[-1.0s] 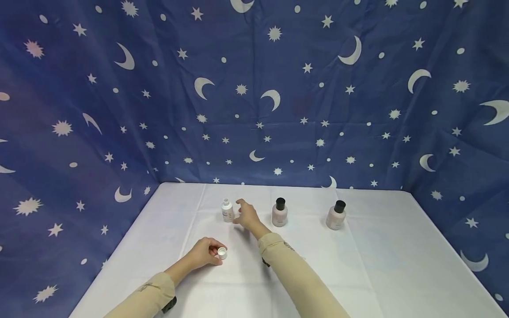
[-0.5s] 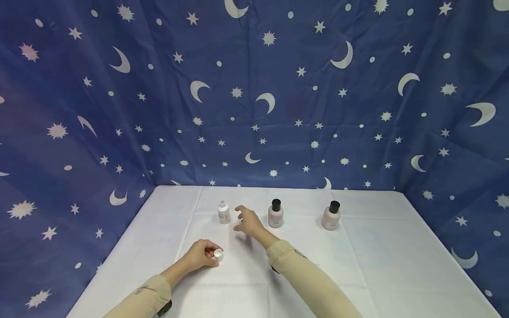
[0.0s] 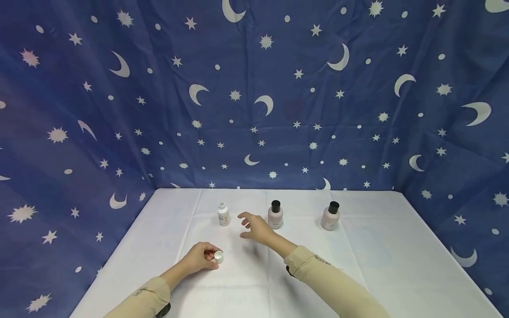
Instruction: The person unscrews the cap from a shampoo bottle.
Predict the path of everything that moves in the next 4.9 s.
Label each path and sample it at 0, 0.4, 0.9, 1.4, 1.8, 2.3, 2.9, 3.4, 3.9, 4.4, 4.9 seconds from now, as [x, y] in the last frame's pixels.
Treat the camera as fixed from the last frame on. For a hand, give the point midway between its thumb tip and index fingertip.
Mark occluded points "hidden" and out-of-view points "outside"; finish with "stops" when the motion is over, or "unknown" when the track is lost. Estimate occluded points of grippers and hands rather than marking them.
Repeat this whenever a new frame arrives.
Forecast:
left hand: [219, 260] [218, 260] [213, 261] [207, 247] [210, 237] [231, 221] [255, 210] [266, 203] [272, 200] [279, 201] [279, 203]
right hand: [238, 226] [245, 233] [259, 235] [275, 233] [289, 235] [297, 232] [293, 230] [291, 226] [287, 218] [280, 216] [279, 214]

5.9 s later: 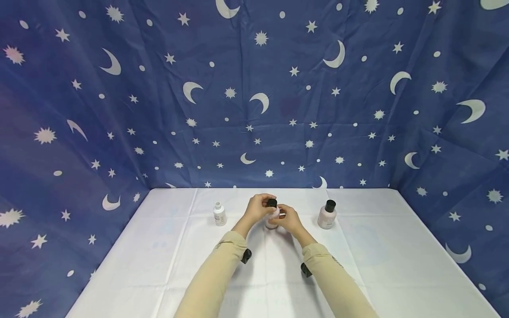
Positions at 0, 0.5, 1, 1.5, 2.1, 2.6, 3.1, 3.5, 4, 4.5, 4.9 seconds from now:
pale pink shampoo bottle: [273, 218] [276, 217] [275, 219] [279, 223] [279, 228] [278, 231] [277, 233] [277, 236] [278, 231] stops
black bottle cap: [272, 203] [276, 202] [276, 203] [279, 205] [278, 211] [272, 212] [269, 216] [270, 219] [269, 215] stops
left hand: [275, 203] [278, 202] [279, 204] [283, 207] [282, 213] [277, 214] [272, 216] [270, 218] [270, 215] stops
right hand: [271, 213] [274, 213] [273, 215] [277, 218] [276, 224] [275, 227] [274, 230] [274, 232] [274, 225] stops

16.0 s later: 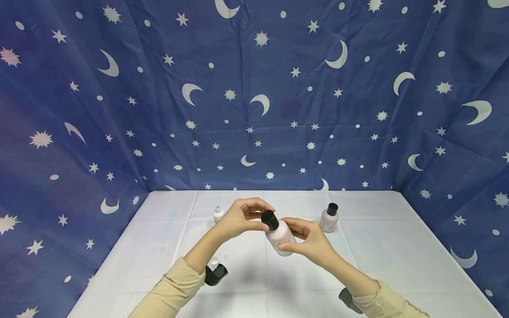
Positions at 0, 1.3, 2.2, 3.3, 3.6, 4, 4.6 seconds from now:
pale pink shampoo bottle: [281, 238] [281, 237] [282, 236] [285, 231] [287, 230] [289, 227] [288, 222]
black bottle cap: [270, 220] [269, 216] [265, 210] [258, 214] [260, 220] stops
left hand: [272, 220] [275, 218] [270, 210] [260, 217] [262, 220] stops

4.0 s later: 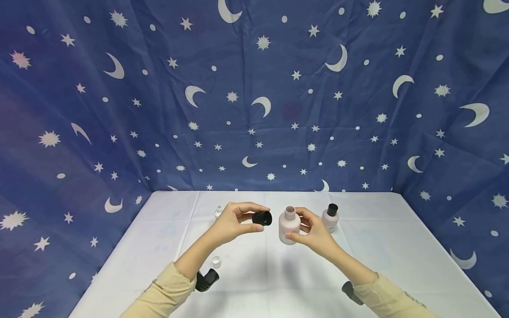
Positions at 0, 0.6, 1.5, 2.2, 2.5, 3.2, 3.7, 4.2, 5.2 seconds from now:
pale pink shampoo bottle: [289, 227] [288, 221] [278, 215] [274, 215] stops
black bottle cap: [262, 218] [262, 221] [264, 227] [272, 243] [274, 244] [277, 248] [275, 252] [277, 259] [276, 258]
left hand: [266, 220] [263, 222] [265, 228] [272, 244] [275, 246] [277, 249] [276, 255] [278, 262] [277, 261]
right hand: [285, 224] [285, 218] [275, 211] [272, 211] [272, 213] stops

